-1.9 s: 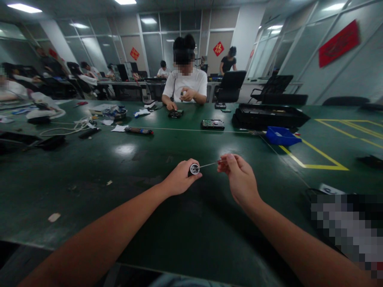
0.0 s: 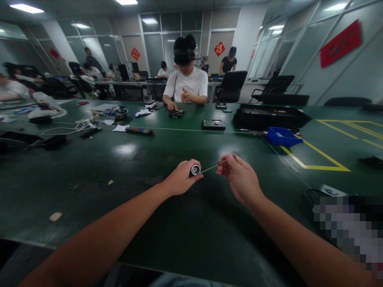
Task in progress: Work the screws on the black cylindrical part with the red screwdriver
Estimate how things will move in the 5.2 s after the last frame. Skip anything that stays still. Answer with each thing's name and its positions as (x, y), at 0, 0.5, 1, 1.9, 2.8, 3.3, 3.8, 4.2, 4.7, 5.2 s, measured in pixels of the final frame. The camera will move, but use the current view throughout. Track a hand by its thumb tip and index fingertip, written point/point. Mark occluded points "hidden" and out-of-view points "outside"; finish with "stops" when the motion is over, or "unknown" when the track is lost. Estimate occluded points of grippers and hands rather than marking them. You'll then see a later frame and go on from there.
small red screwdriver: (219, 164) (216, 165) (213, 169) (216, 166) (212, 170) (214, 169) (219, 163) (216, 165) (211, 171) (214, 168)
right hand: (227, 154)/(222, 159) (222, 160)/(219, 159) (215, 168)/(214, 165) (223, 159)/(219, 160) (213, 167)/(220, 173) (219, 164)/(217, 161) (228, 155)/(223, 158) (223, 161)/(219, 160) (212, 167)/(220, 173) (219, 164)/(217, 161)

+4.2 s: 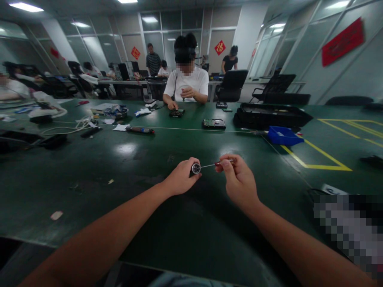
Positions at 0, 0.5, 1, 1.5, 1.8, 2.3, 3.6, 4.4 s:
right hand: (223, 160)/(220, 159) (213, 166)/(220, 172) (219, 163)/(217, 160) (229, 153)/(224, 157) (222, 158)/(219, 160) (216, 167)/(214, 165) (214, 163)/(219, 171) (225, 155)/(219, 159)

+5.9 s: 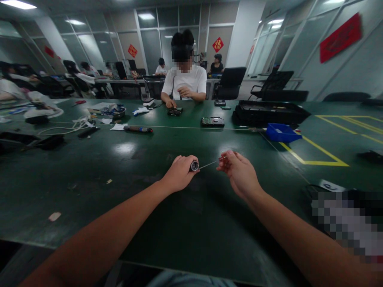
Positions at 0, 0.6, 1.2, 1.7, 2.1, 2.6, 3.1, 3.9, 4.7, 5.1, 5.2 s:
small red screwdriver: (219, 159) (213, 162) (210, 165) (210, 167) (215, 161) (213, 164) (211, 166) (211, 164) (215, 165) (225, 163) (224, 160)
right hand: (226, 151)/(221, 156) (219, 156)/(216, 157) (211, 162)/(218, 170) (213, 164)/(209, 165) (223, 152)/(218, 157) (218, 159)/(215, 160) (212, 168)/(210, 164) (215, 162)/(212, 161) (218, 162)/(215, 162) (220, 158)/(219, 160) (221, 159)/(218, 158)

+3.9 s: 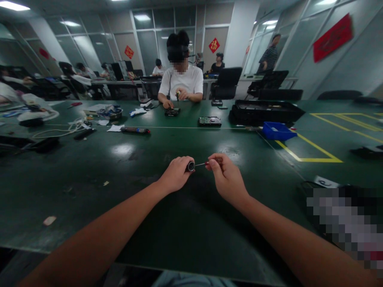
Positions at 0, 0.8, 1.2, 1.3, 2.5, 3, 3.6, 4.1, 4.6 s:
black cylindrical part with silver rim: (190, 167) (189, 166) (189, 164) (188, 164) (194, 172) (196, 173) (191, 166) stops
small red screwdriver: (208, 163) (211, 163) (221, 161) (220, 159) (208, 172) (207, 169) (217, 161) (211, 161) (210, 162)
left hand: (193, 170)/(194, 166) (192, 170)/(193, 166) (192, 169)/(193, 165) (192, 168)/(192, 164) (199, 175)/(202, 171) (198, 177)/(203, 173) (197, 171)/(197, 165) stops
right hand: (211, 161)/(208, 160) (214, 161)/(211, 160) (216, 157)/(215, 159) (217, 157)/(214, 157) (201, 171)/(195, 171) (201, 171)/(202, 168) (210, 160)/(205, 158) (215, 160)/(211, 157) (213, 159)/(211, 159)

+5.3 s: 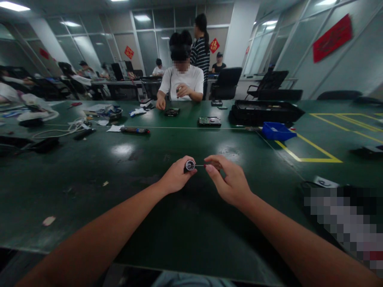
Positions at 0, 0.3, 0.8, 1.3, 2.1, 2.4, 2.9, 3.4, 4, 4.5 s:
small red screwdriver: (208, 165) (211, 161) (213, 160) (209, 164) (208, 164) (213, 159) (210, 162) (206, 167) (208, 164) (216, 159)
right hand: (209, 167)/(204, 161) (217, 156)/(213, 156) (221, 153)/(217, 154) (208, 164)/(212, 165) (213, 161)/(209, 156) (220, 152)/(214, 156) (215, 159)/(211, 158) (206, 165)/(214, 171) (212, 164)/(209, 157) (223, 150)/(218, 154)

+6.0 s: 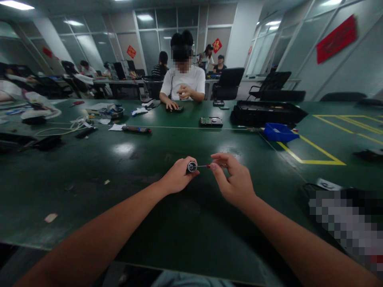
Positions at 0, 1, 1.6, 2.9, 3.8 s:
right hand: (213, 165)/(210, 158) (211, 162)/(214, 163) (215, 159)/(212, 159) (208, 163)/(217, 171) (218, 156)/(214, 156)

